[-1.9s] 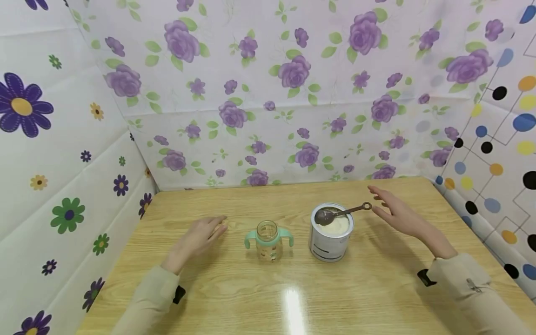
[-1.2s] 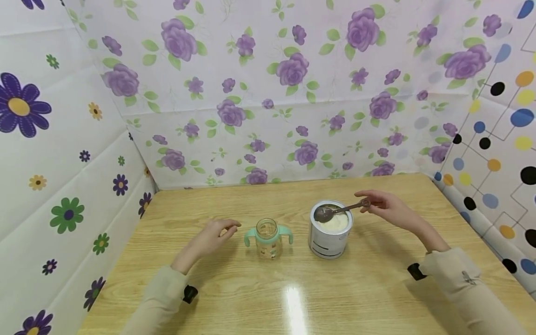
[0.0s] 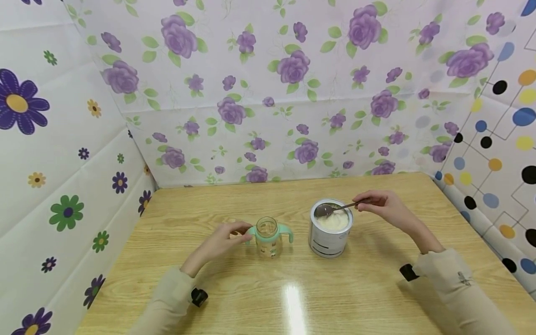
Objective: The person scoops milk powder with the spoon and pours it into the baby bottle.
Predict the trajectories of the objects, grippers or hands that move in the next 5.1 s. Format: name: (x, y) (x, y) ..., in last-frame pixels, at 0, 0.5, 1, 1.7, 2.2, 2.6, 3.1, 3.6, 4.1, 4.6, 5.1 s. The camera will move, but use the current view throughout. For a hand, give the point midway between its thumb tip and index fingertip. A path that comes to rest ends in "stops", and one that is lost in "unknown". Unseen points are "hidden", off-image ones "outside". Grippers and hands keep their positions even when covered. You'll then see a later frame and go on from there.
right hand: (352, 202) (348, 202) (340, 206) (334, 200) (334, 196) (343, 192) (350, 191) (354, 188) (353, 186) (351, 185) (349, 184)

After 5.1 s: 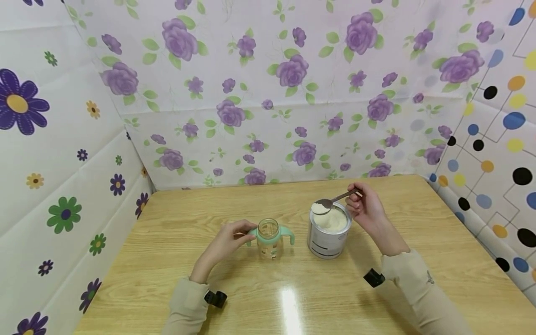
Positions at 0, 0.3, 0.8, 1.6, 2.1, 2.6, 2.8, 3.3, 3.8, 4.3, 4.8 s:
dark brown spoon: (336, 199) (333, 199) (328, 198) (318, 200) (312, 202) (306, 205) (303, 206) (293, 209) (286, 211) (280, 217) (277, 224)
right hand: (347, 185) (345, 183) (340, 183) (331, 184) (324, 186) (318, 189) (314, 189) (304, 193) (294, 197) (283, 206) (277, 220)

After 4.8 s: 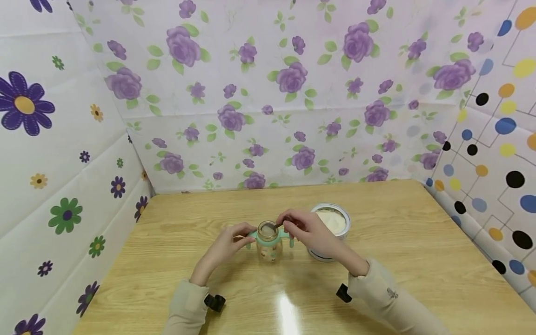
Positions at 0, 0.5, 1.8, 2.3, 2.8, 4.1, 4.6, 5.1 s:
dark brown spoon: (277, 225) (278, 227) (285, 215) (286, 209) (294, 206) (342, 191) (340, 199) (332, 210)
right hand: (277, 222) (277, 228) (291, 206) (295, 196) (307, 190) (352, 176) (341, 187) (331, 196)

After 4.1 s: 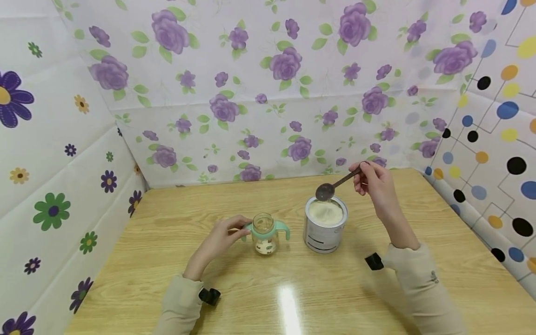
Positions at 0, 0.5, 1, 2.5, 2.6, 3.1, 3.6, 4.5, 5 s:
dark brown spoon: (338, 182) (335, 191) (328, 202) (337, 197) (338, 196) (337, 190) (334, 188) (323, 190) (318, 190)
right hand: (348, 167) (336, 178) (327, 188) (347, 179) (348, 179) (348, 176) (345, 175) (336, 177) (332, 177)

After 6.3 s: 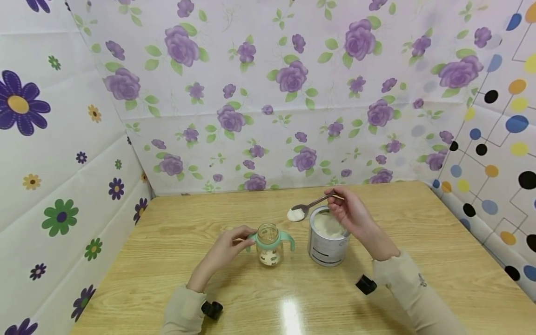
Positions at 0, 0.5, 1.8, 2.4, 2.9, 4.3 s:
dark brown spoon: (312, 204) (308, 205) (299, 209) (292, 210) (288, 212) (276, 229)
right hand: (327, 189) (322, 190) (312, 192) (304, 193) (297, 195) (275, 227)

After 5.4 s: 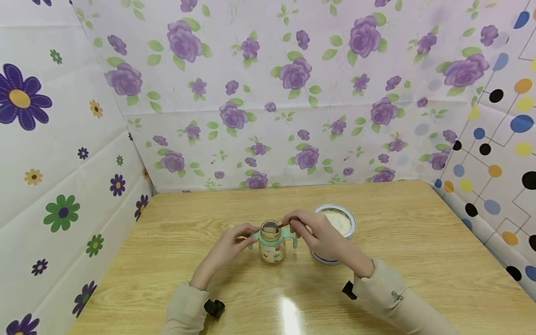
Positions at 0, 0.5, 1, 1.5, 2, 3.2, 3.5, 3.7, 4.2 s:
dark brown spoon: (281, 225) (285, 217) (289, 211) (294, 209) (296, 208) (314, 199) (321, 198) (325, 198) (338, 202)
right hand: (283, 221) (292, 209) (301, 198) (307, 196) (309, 195) (329, 187) (336, 184) (340, 183) (347, 184)

